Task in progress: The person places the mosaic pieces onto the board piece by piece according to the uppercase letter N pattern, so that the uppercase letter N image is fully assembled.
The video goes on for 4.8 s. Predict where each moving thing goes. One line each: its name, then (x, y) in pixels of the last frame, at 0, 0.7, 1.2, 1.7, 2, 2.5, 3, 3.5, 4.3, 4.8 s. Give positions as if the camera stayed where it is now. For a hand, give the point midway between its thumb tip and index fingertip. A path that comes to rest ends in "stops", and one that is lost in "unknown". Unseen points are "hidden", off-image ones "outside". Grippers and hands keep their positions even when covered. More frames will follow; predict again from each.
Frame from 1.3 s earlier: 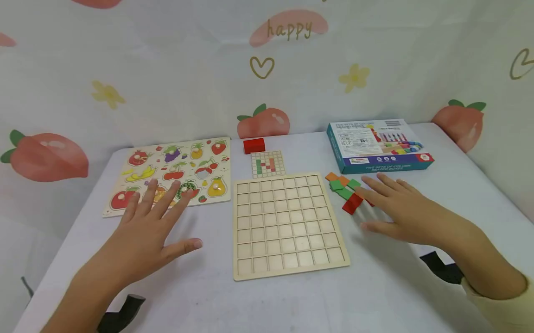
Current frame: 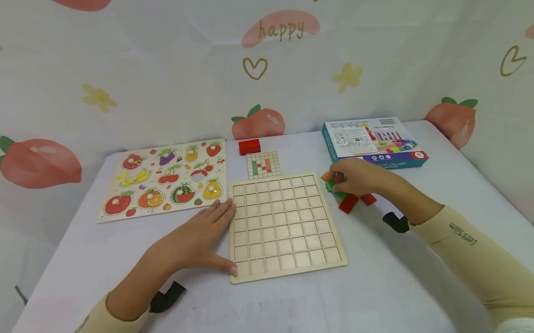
green square mosaic tile: (331, 185) (326, 184) (302, 188) (278, 193) (263, 200) (252, 206) stops
right hand: (330, 188) (327, 183) (302, 186) (278, 192) (262, 199) (251, 206) (252, 209) (253, 208) (322, 189) (340, 196)

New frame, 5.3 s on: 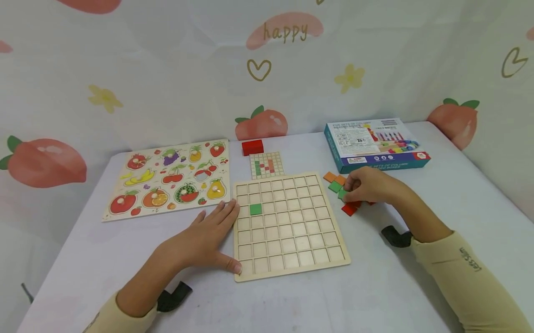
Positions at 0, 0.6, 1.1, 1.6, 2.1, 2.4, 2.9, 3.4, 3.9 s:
green square mosaic tile: (343, 195) (339, 195) (324, 193) (306, 199) (287, 206) (275, 214) (261, 217) (256, 220) (255, 221)
right hand: (343, 198) (339, 191) (326, 191) (307, 198) (287, 205) (275, 212) (260, 216) (255, 219) (256, 226)

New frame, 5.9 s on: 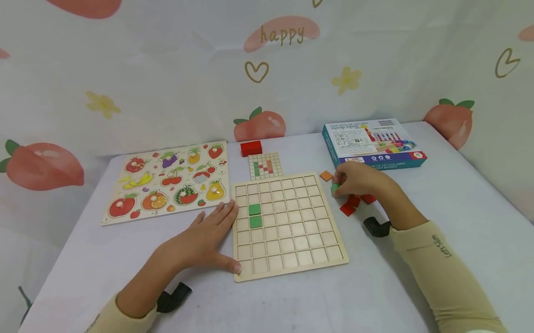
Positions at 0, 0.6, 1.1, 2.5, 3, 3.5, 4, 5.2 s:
green square mosaic tile: (335, 188) (332, 185) (310, 192) (260, 232) (257, 235) stops
right hand: (334, 193) (330, 181) (308, 190) (259, 230) (256, 234) (271, 225) (323, 190) (345, 189)

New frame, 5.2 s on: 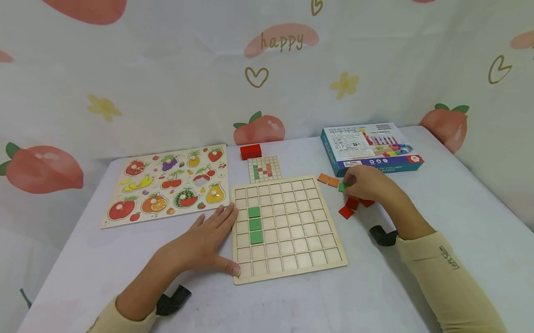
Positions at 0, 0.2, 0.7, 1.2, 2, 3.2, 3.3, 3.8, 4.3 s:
green square mosaic tile: (343, 186) (342, 188) (335, 189) (310, 212) (274, 250) (258, 252) stops
right hand: (343, 192) (343, 192) (334, 188) (311, 212) (273, 249) (262, 250) (269, 244) (338, 215) (344, 217)

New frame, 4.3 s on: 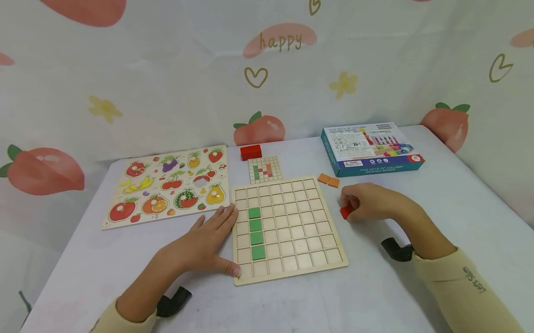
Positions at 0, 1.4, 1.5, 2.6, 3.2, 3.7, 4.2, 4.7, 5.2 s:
red square mosaic tile: (345, 212) (322, 215) (319, 215) (280, 219) (269, 223) stops
right hand: (344, 217) (321, 214) (318, 215) (278, 217) (269, 221) (271, 224) (289, 217) (327, 206) (347, 206)

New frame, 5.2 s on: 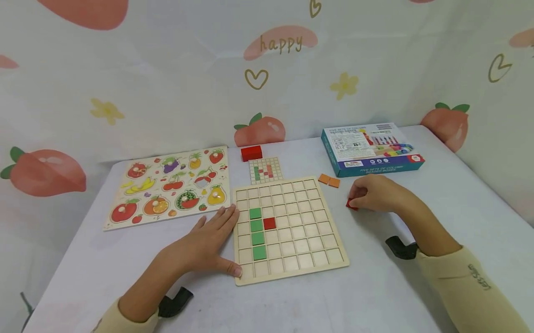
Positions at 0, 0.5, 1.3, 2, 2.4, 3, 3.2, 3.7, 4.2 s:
red square mosaic tile: (351, 204) (350, 205) (346, 206) (332, 209) (321, 210) (302, 220) (296, 224) (288, 230) (285, 234)
right hand: (348, 206) (348, 209) (344, 207) (332, 207) (320, 209) (301, 218) (296, 222) (288, 228) (286, 233)

